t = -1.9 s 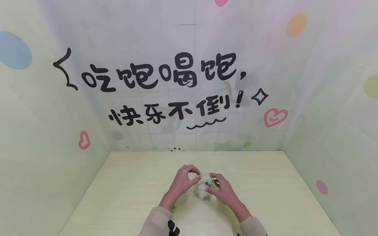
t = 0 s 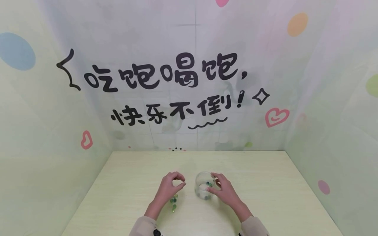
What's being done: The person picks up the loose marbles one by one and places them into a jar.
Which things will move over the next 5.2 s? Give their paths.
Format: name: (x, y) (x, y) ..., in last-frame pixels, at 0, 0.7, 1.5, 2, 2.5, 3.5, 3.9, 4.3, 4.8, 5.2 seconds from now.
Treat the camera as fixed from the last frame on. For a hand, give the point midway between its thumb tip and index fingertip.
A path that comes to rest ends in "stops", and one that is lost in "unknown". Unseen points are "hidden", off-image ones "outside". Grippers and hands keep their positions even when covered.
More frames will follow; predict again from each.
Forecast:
clear greenish glass marble: hidden (171, 201) (171, 201) (171, 201) (171, 201) (171, 200) (171, 197) (172, 197) (173, 195) (175, 192)
left hand: (180, 181) (171, 189) (166, 196) (166, 199) (166, 201) (166, 199) (166, 197) (166, 196) (168, 194) (170, 192)

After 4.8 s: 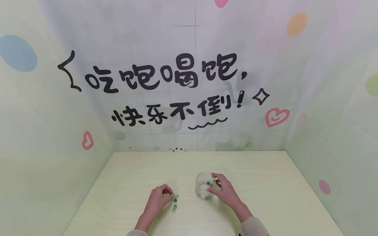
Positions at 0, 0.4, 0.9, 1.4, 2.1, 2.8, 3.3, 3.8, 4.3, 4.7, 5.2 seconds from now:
clear greenish glass marble: (174, 195) (175, 192) (180, 188) (188, 183) (196, 180) hidden hidden hidden hidden hidden hidden
left hand: (168, 194) (171, 192) (175, 187) (183, 183) (190, 179) (194, 179) (188, 180) (179, 183) (174, 188) (171, 192) (169, 195)

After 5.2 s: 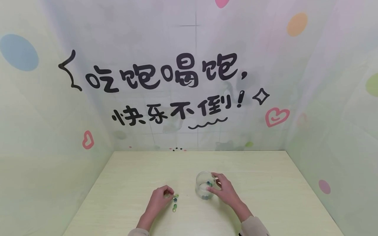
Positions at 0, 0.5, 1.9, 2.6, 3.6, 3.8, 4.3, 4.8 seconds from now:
clear pale glass marble: (174, 197) (174, 197) (174, 197) (172, 196) (174, 192) (175, 191) (178, 188) (182, 186)
left hand: (169, 194) (169, 195) (169, 196) (167, 195) (168, 192) (170, 191) (173, 189) (177, 185)

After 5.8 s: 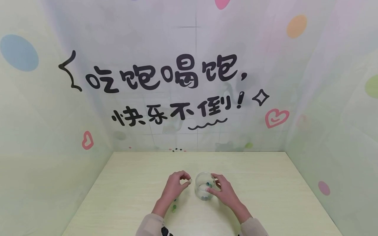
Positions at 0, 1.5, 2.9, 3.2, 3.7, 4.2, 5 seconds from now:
left hand: (185, 180) (190, 179) (178, 187) (176, 188) (174, 191) (172, 193) (170, 196)

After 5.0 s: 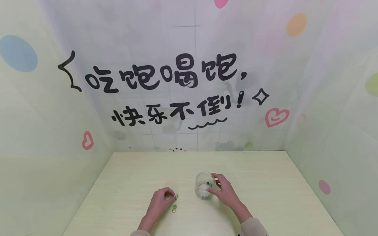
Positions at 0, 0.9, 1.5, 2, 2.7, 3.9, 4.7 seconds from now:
dark blue glass marble: (175, 199) (175, 198) (174, 198) (175, 194) (181, 188) (190, 184) (194, 179)
left hand: (170, 196) (170, 199) (169, 198) (170, 195) (175, 188) (184, 184) (188, 179)

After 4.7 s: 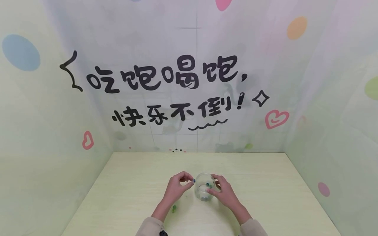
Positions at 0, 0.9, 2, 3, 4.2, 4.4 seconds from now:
dark blue glass marble: (194, 180) (199, 175) hidden hidden hidden hidden
left hand: (188, 180) (193, 175) (189, 177) (180, 182) (176, 190) (175, 191)

